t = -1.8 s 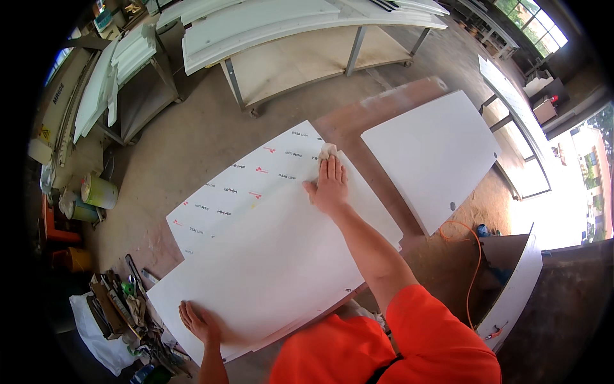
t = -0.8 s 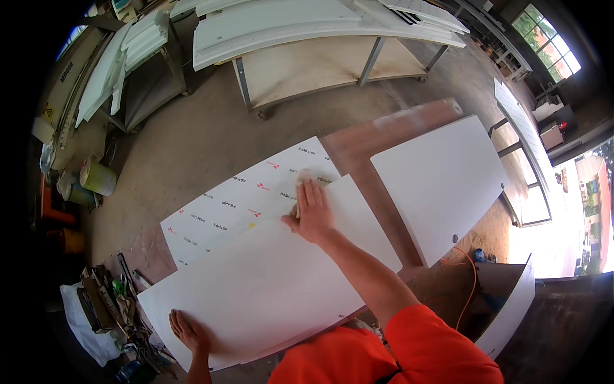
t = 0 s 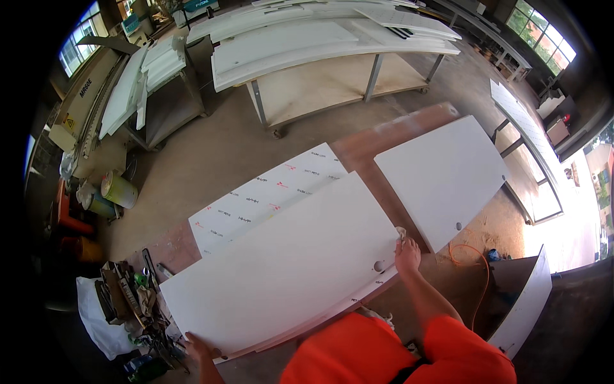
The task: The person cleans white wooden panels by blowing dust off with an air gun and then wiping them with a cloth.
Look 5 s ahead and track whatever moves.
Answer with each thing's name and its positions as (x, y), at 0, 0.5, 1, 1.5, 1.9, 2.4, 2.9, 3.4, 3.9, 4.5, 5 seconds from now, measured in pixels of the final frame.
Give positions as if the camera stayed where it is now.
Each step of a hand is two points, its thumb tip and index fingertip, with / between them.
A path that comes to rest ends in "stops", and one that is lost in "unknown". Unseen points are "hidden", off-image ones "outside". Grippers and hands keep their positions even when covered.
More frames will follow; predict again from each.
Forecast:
beige wiping cloth: (400, 234) (420, 236) (431, 265) (372, 236) (250, 269) (427, 255) (477, 241) (458, 212) (444, 192) (406, 168) (421, 170)
white panel with printed film backing: (286, 266) (290, 272) (290, 292) (299, 297) (298, 301) (295, 307) (283, 332) (301, 267) (331, 265) (343, 266) (337, 261)
left hand: (186, 331)/(183, 338) (206, 339)/(199, 341) (198, 347)/(194, 346) (217, 368)/(216, 371) (219, 371)/(224, 373) (215, 368)/(220, 368) (138, 364)/(144, 354) (160, 308)/(169, 307) (208, 310)/(205, 314) (251, 301)/(230, 296) (250, 301)/(230, 294)
right hand: (398, 240)/(403, 238) (418, 231)/(417, 235) (431, 258)/(425, 263) (360, 256)/(376, 237) (255, 304)/(254, 272) (420, 254)/(424, 260) (476, 218)/(467, 229) (424, 192)/(418, 206) (451, 181)/(448, 191) (394, 178)/(407, 163) (408, 181)/(420, 168)

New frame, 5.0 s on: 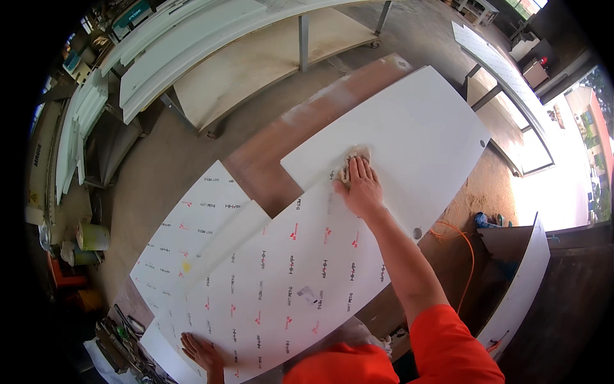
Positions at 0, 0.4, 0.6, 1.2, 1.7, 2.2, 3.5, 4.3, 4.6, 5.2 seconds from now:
beige wiping cloth: (355, 161) (357, 160) (366, 173) (394, 288) (376, 293) (362, 303) (254, 273) (170, 333) (180, 345) outside
white panel with printed film backing: (283, 278) (306, 261) (323, 261) (322, 263) (321, 264) (316, 272) (203, 356) (199, 343) (199, 344) (207, 352)
left hand: (203, 340)/(185, 335) (280, 270)/(264, 241) (281, 270)/(264, 241) (275, 267)/(256, 236) (274, 267)/(258, 238) (275, 264)/(260, 238) outside (237, 381)/(240, 379) (236, 380)/(239, 379) (219, 377)/(237, 376)
right hand: (337, 182)/(355, 158) (341, 183)/(352, 163) (351, 196)/(362, 177) (405, 282)/(401, 280) (376, 285)/(376, 288) (358, 297)/(359, 303) (242, 289)/(253, 265) (184, 345)/(174, 335) (201, 361)/(189, 354) outside

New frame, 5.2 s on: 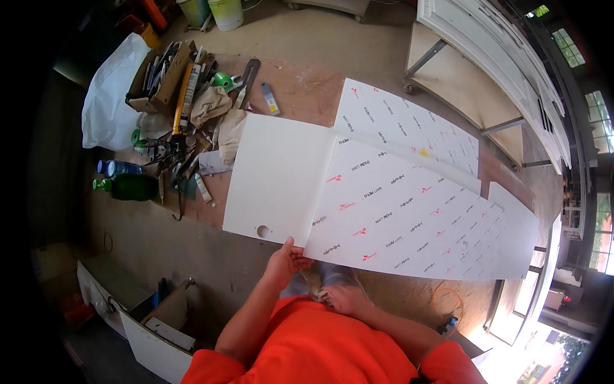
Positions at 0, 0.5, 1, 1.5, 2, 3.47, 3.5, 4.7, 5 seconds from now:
beige wiping cloth: (324, 297) (416, 289) (481, 273) (470, 278) (355, 208) (135, 188) (135, 186) (237, 147) (237, 147)
white panel with printed film backing: (408, 217) (459, 233) (516, 239) (514, 239) (509, 227) stops
white panel with hinge holes: (276, 180) (276, 180) (276, 180) (276, 180) (276, 180) (276, 180) (276, 180) (333, 179) (337, 178)
green plastic bottle: (130, 187) (130, 187) (130, 187) (130, 187) (130, 187) (127, 177) (127, 174) (131, 189) (131, 189)
left hand: (287, 237)/(306, 252) (346, 231)/(347, 231) (476, 243)/(472, 244) (416, 241)/(411, 235) (337, 210)/(340, 202) (116, 170)/(123, 165) (116, 170)/(123, 165) (240, 226)/(244, 222) (238, 226)/(242, 222)
right hand: (326, 298)/(325, 289) (400, 265)/(386, 266) (484, 268)/(488, 268) (476, 264)/(483, 263) (357, 211)/(363, 176) (133, 181)/(128, 172) (133, 180)/(128, 172) (239, 182)/(241, 150) (233, 180)/(242, 145)

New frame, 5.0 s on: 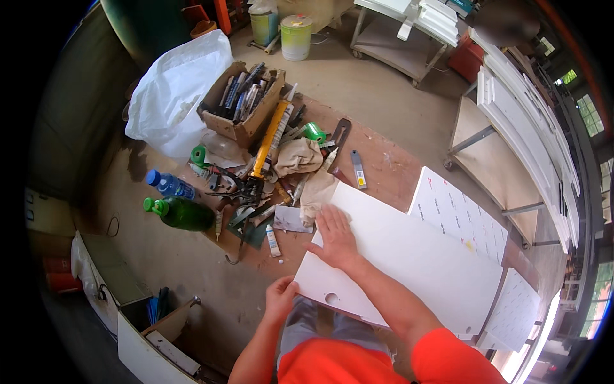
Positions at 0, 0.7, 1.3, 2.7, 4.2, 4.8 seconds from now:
beige wiping cloth: (317, 209) (367, 193) (298, 257) (313, 292) (469, 336) (495, 283)
white panel with hinge holes: (408, 264) (406, 271) (397, 266) (402, 268) (432, 282) (430, 279)
left hand: (295, 282)/(298, 278) (292, 284)/(295, 280) (261, 262)/(293, 275) (258, 255)/(290, 272) (402, 306)/(410, 289) (402, 311)/(405, 293)
right hand: (305, 241)/(321, 208) (344, 218)/(371, 193) (289, 296)/(301, 258) (294, 321)/(312, 291) (455, 321)/(471, 317) (477, 274)/(495, 266)

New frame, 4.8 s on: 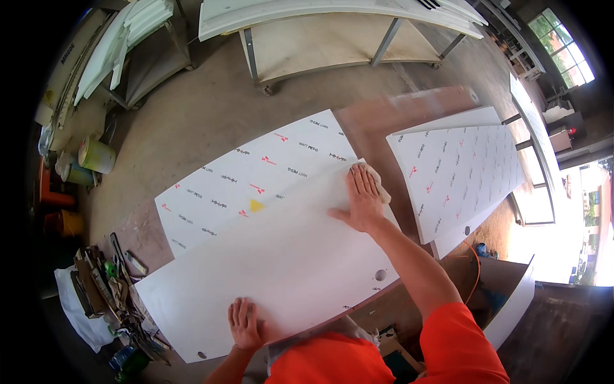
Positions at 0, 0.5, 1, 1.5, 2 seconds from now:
beige wiping cloth: (375, 182) (239, 256) (324, 204) (389, 214) (371, 218)
white panel with hinge holes: (278, 261) (282, 257) (273, 272) (270, 273) (252, 283)
right hand: (332, 201)/(356, 163) (220, 306)/(216, 265) (276, 230)/(297, 195) (342, 217)/(367, 193) (333, 224)/(361, 196)

